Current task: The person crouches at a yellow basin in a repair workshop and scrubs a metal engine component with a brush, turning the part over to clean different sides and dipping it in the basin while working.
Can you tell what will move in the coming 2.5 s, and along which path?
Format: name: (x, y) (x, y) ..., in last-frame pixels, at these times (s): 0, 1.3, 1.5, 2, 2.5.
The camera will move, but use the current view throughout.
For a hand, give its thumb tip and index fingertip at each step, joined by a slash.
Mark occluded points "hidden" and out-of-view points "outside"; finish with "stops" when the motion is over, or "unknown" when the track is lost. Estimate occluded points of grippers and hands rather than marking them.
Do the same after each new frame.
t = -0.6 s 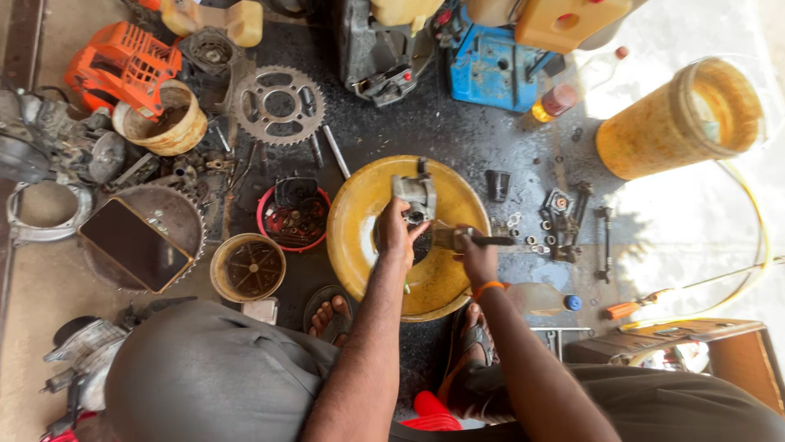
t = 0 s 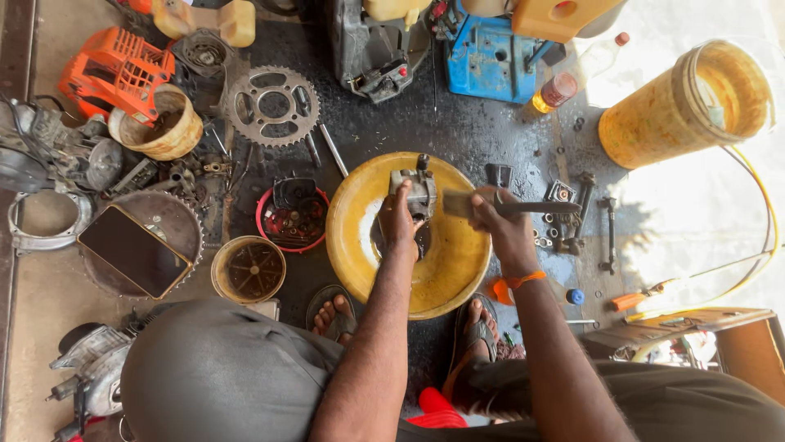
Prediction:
grey metal engine component: (413, 194) (422, 204) (425, 204) (448, 214) (442, 233)
black-handled paintbrush: (505, 206) (470, 221) (461, 224) (506, 229) (514, 217)
left hand: (407, 185)/(403, 184) (434, 212)/(399, 188) (440, 215)/(397, 189) (465, 230)/(427, 191) (407, 196)/(404, 210)
right hand: (475, 204)/(472, 197) (461, 219)/(452, 207) (463, 230)/(453, 219) (488, 212)/(471, 216) (470, 212)/(461, 201)

